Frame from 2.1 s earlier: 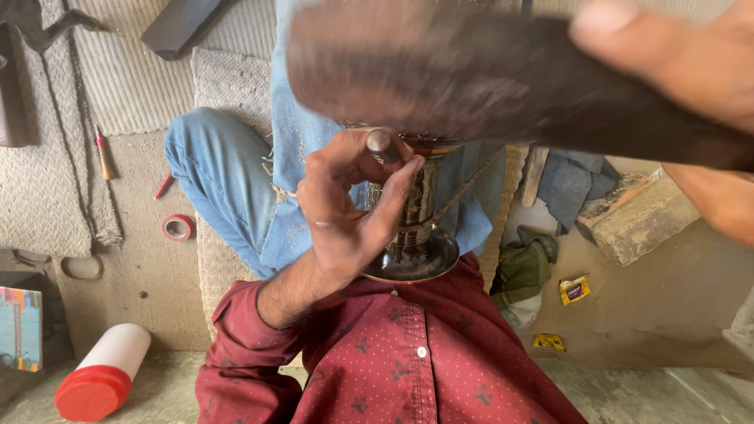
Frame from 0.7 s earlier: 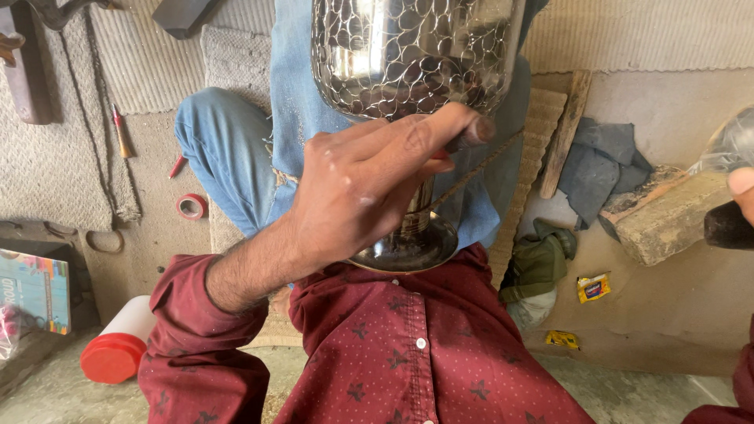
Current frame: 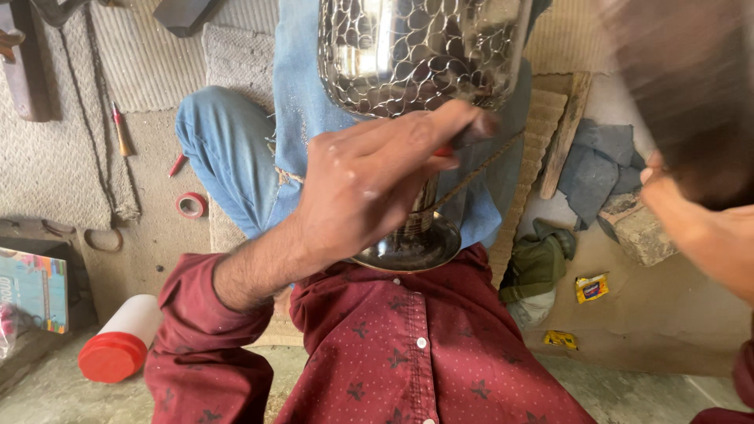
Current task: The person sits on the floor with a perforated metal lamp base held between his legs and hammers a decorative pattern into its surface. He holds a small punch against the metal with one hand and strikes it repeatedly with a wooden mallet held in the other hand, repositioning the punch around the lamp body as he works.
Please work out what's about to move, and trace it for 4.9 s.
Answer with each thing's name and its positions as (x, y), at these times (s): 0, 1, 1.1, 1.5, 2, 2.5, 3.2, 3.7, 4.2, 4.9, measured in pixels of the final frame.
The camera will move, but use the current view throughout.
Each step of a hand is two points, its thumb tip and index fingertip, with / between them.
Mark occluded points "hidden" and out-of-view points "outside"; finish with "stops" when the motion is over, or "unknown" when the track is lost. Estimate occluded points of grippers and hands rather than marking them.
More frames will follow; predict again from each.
dark wooden mallet: (689, 94) (704, 297) (704, 299) (637, 253) (672, 345) outside (705, 190) (612, 118) outside (614, 100)
metal punch with red tape: (462, 139) (498, 198) (497, 196) (487, 212) (461, 175) (385, 152) (442, 135) (444, 135) (406, 119) (407, 129)
left hand: (436, 152)/(465, 108) (423, 182)/(518, 175) (422, 184)/(519, 173) (415, 197)/(515, 194) (430, 167)/(489, 160) (398, 168)/(389, 123) (407, 158)/(445, 94) (391, 157)/(431, 97) (387, 143)/(394, 84) (380, 148)/(390, 100)
right hand: (647, 179)/(666, 111) (609, 260)/(731, 264) (614, 261)/(731, 272) (579, 254)/(661, 247) (543, 290)/(621, 288) (533, 367)/(664, 382) (602, 263)/outside (661, 211)/(674, 193) outside (659, 189)/(674, 184)

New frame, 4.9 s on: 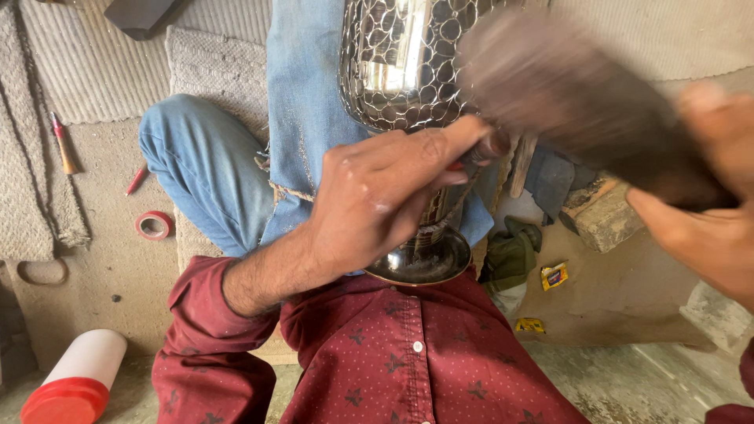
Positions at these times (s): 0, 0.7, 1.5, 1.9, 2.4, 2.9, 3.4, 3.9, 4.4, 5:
dark wooden mallet: (595, 118) (574, 116) (523, 112) (552, 113) (640, 102) (594, 140) (712, 209) (594, 233) (620, 149) (514, 90)
metal punch with red tape: (474, 157) (417, 147) (394, 162) (410, 157) (470, 155) (480, 160) (489, 182) (492, 221) (428, 159) (391, 154)
left hand: (437, 171)/(469, 133) (427, 159)/(417, 116) (411, 164)/(370, 142) (426, 162)/(395, 125) (455, 178)/(470, 128) (451, 176)/(494, 120) (434, 191)/(503, 146) (425, 212)/(521, 193) (437, 181)/(435, 129) (403, 168)/(385, 128)
right hand: (636, 193)/(645, 187) (709, 125)/(737, 110) (618, 123)/(564, 64) (662, 146)/(621, 80) (666, 200)/(668, 108) (643, 203)/(661, 119) (643, 217)/(655, 209) (617, 266)/(672, 234) (622, 211)/(704, 159) (626, 128)/(554, 27)

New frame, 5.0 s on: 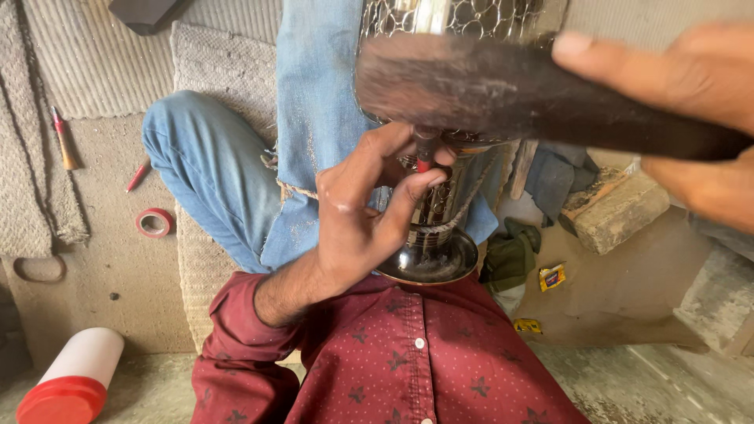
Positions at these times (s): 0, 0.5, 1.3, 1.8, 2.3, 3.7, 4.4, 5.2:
dark wooden mallet: (542, 97) (494, 65) (623, 271) (584, 298) (562, 259) (637, 155) (571, 247) (635, 310)
metal punch with red tape: (424, 155) (398, 148) (507, 244) (492, 263) (512, 250) (495, 185) (503, 237) (521, 250)
left hand: (434, 169)/(419, 131) (420, 166)/(386, 131) (480, 242)/(562, 243) (467, 251)/(534, 269) (464, 227)/(529, 230) (478, 204)/(510, 158) (469, 235)/(540, 226) (484, 247)/(560, 251)
right hand: (648, 134)/(587, 38) (611, 122)/(536, 36) (538, 286)/(583, 271) (562, 278)/(600, 301) (543, 268)/(591, 278) (629, 222)/(654, 180) (578, 259)/(615, 249) (557, 270)/(599, 272)

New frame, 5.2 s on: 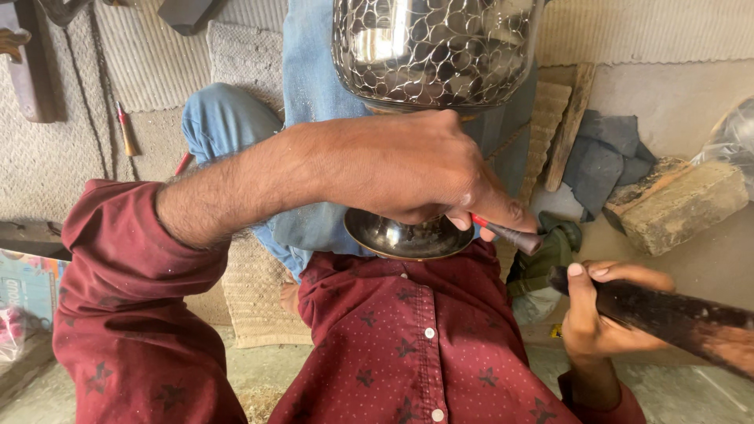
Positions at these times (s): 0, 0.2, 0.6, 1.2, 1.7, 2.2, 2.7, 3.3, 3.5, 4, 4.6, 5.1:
dark wooden mallet: (677, 320) (617, 286) (583, 237) (581, 150) (574, 101) (639, 134) (609, 203) (566, 231) (632, 231) (593, 217) (646, 204) (649, 287)
metal punch with red tape: (497, 230) (494, 231) (501, 212) (413, 145) (432, 145) (484, 161) (508, 194) (498, 224) (452, 332) outside (529, 191) (538, 219)
left hand: (456, 226)/(542, 231) (456, 223)/(536, 229) (438, 203)/(534, 196) (433, 162)/(409, 115) (439, 159)/(427, 112) (468, 179)/(498, 131) (450, 198)/(537, 171) (460, 223)/(540, 204) (459, 316)/(500, 304) (416, 417)/(412, 416) (507, 202)/(564, 169) (505, 227)/(587, 211)
right hand: (580, 267)/(631, 271) (578, 253)/(615, 260) (589, 250)/(632, 255) (605, 198)/(649, 155) (669, 177)/(652, 110) (642, 210)/(669, 170) (580, 237)/(659, 195) (554, 251)/(590, 235) (526, 248)/(586, 223) (486, 255)/(553, 199) (553, 280)/(640, 207) (570, 277)/(671, 283)

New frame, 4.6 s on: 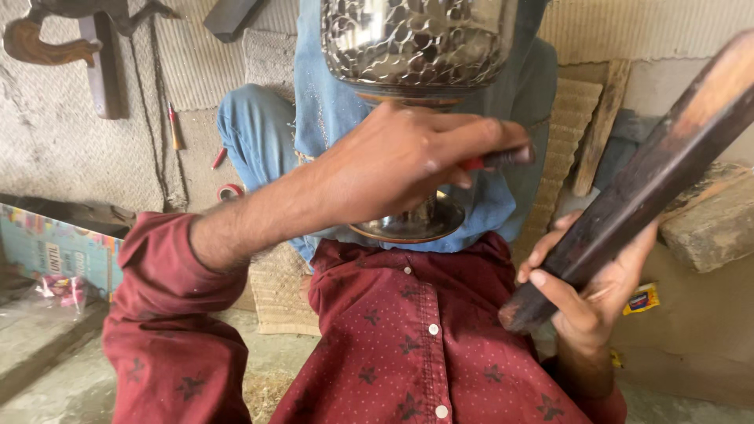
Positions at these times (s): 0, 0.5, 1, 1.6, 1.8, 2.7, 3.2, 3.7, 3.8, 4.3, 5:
dark wooden mallet: (642, 188) (659, 287) (626, 238) (647, 185) (684, 176) (577, 73) (541, 133) (595, 90) (696, 88) (582, 141) (483, 147)
metal punch with red tape: (489, 160) (505, 194) (504, 189) (493, 160) (484, 149) (384, 143) (415, 134) (449, 124) (456, 122) (510, 141) (296, 169)
thin twisted rope: (304, 155) (304, 155) (304, 155) (304, 155) (304, 155) (304, 155) (304, 155) (304, 155) (304, 155) (346, 174) (390, 194)
left hand: (471, 174)/(518, 135) (473, 203)/(555, 185) (455, 190)/(548, 176) (446, 176)/(516, 131) (443, 162)/(497, 112) (408, 159)/(364, 129) (400, 174)/(376, 133) (444, 148)/(443, 103) (455, 147)/(462, 93) (469, 154)/(543, 105) (297, 186)/(294, 158)
right hand: (537, 268)/(639, 194) (571, 273)/(685, 284) (551, 241)/(629, 229) (587, 227)/(697, 192) (595, 207)/(712, 153) (651, 146)/(624, 85) (671, 151)/(609, 114) (668, 176)/(648, 105) (656, 181)/(656, 102) (585, 202)/(621, 151) (437, 256)/(472, 178)

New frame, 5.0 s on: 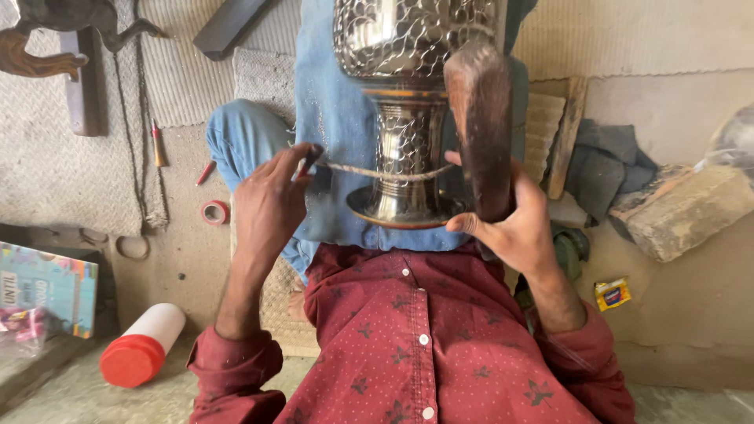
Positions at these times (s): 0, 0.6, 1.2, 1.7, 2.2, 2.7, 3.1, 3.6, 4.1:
dark wooden mallet: (483, 130) (450, 157) (491, 141) (653, 127) outside (477, 86) (423, 26) (464, 40) (481, 89)
metal punch with red tape: (309, 161) (278, 81) (358, 120) (368, 116) (380, 115) (368, 129) (359, 139) (355, 130) hidden
patterned shiny metal lamp base: (412, 45) (386, 67) (425, 25) (421, 16) stops
thin twisted rope: (401, 177) (375, 133) (399, 92) (388, 61) stops
left hand: (308, 178)/(308, 150) (265, 92)/(271, 65) (373, 125)/(354, 94) (392, 135)/(363, 94) (399, 132)/(375, 82) (392, 138)/(369, 107) (390, 155)/(345, 128) (392, 144)/(340, 116) (390, 163)/(324, 130)
right hand: (448, 228)/(473, 159) (429, 243)/(460, 169) (453, 214)/(484, 181) (522, 159)/(594, 84) (572, 103)/(617, 54) (604, 98)/(535, 40) (557, 50)/outside (615, 42)/(493, 6) (619, 98)/(500, 56)

